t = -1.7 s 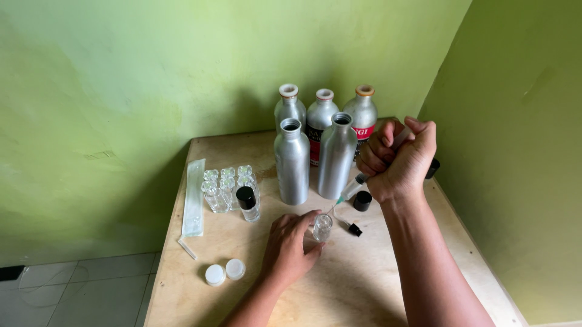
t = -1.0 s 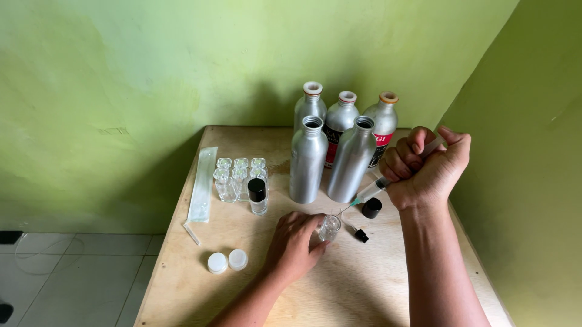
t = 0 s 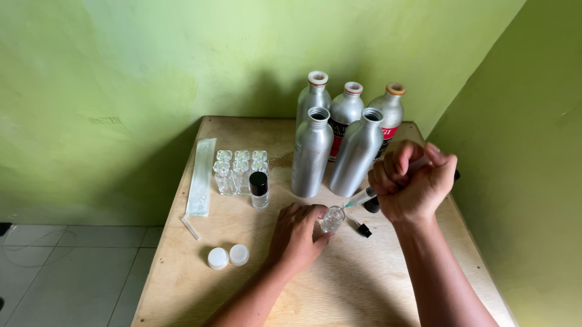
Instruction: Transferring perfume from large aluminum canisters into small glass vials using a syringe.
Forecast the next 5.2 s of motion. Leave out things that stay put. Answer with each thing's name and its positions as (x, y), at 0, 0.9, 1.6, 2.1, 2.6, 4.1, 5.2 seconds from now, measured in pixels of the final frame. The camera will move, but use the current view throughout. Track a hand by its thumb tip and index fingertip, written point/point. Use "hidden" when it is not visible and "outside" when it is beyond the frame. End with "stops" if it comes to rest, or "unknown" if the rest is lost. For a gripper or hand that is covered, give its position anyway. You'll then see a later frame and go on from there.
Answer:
plastic syringe with green needle hub: (373, 192) (394, 203) (398, 201) (395, 200) (393, 204) (393, 205) (394, 198)
right hand: (427, 149)/(403, 174) (456, 183)/(434, 197) (459, 181)/(443, 195) (460, 177)/(441, 190) (456, 182)/(436, 194) (451, 186)/(435, 195) (449, 180)/(427, 182)

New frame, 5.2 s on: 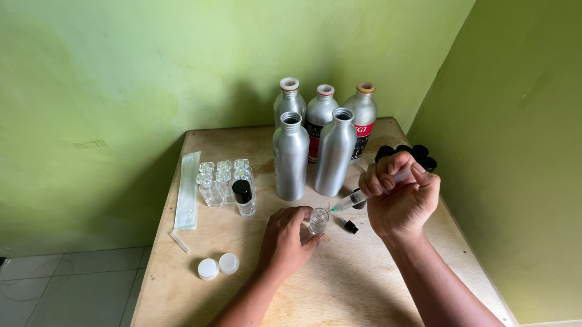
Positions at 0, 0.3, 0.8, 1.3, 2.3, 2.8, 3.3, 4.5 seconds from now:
plastic syringe with green needle hub: (365, 193) (360, 189) (358, 200) (356, 203) (351, 204) (353, 205) (352, 205) (355, 201)
right hand: (413, 171)/(394, 175) (408, 159)/(381, 158) (423, 169)/(378, 183) (407, 173)/(384, 192) (405, 176)/(380, 194) (402, 178)/(377, 189) (403, 177)/(387, 159) (409, 176)/(396, 152)

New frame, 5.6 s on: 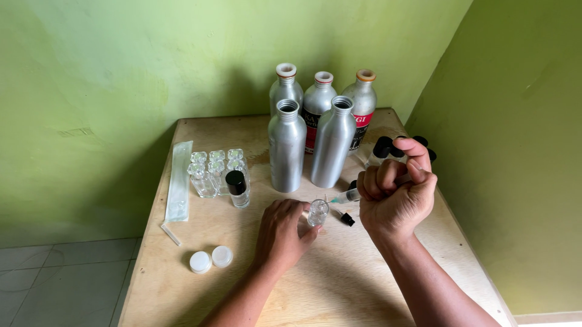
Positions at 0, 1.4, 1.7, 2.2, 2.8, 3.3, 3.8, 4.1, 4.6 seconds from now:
right hand: (412, 166)/(401, 143) (402, 169)/(398, 146) (401, 169)/(397, 147) (403, 169)/(399, 144) (401, 169)/(402, 138) (405, 169)/(409, 131) (407, 167)/(412, 126) stops

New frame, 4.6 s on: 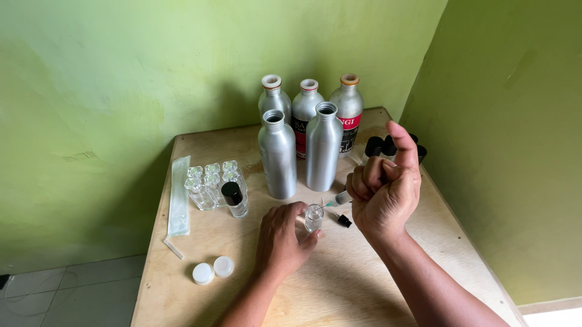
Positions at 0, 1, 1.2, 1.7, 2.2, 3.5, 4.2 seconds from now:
plastic syringe with green needle hub: (349, 195) (371, 182) (388, 179) (420, 203) (400, 210) (383, 199) (351, 173)
left hand: (316, 232)/(307, 212) (315, 234)/(305, 219) (318, 236)/(302, 223) (312, 234)/(308, 200) (315, 239)/(302, 196) (311, 232)/(305, 198) (312, 230)/(309, 203)
right hand: (385, 166)/(388, 126) (426, 151)/(415, 123) (442, 153)/(437, 121) (430, 176)/(428, 169) (410, 183)/(400, 183) (412, 171)/(398, 173) (397, 116)/(378, 148)

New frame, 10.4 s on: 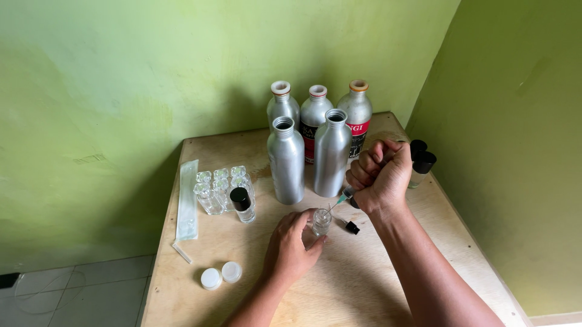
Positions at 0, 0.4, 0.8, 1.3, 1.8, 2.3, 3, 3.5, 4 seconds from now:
plastic syringe with green needle hub: (354, 188) (353, 188) (352, 188) (348, 189) (387, 178) (369, 214) (376, 225) (384, 235) (384, 235)
small clear glass vial: (320, 223) (321, 221) (321, 221) (321, 221) (313, 223) (314, 230) (315, 233) (328, 242) (353, 215)
left hand: (322, 237)/(318, 216) (319, 235)/(317, 216) (320, 235)/(315, 220) (327, 235)/(316, 207) (325, 234)/(306, 236) (326, 243)/(305, 234) (330, 245)/(313, 238) (340, 255)/(321, 245) (327, 242)/(323, 230)
right hand: (385, 143)/(383, 164) (385, 144)/(383, 163) (386, 144)/(384, 162) (379, 145)/(376, 162) (392, 181)/(385, 142) (357, 215)/(360, 197) (331, 259)/(334, 215) (327, 257)/(328, 236) (346, 232)/(378, 182)

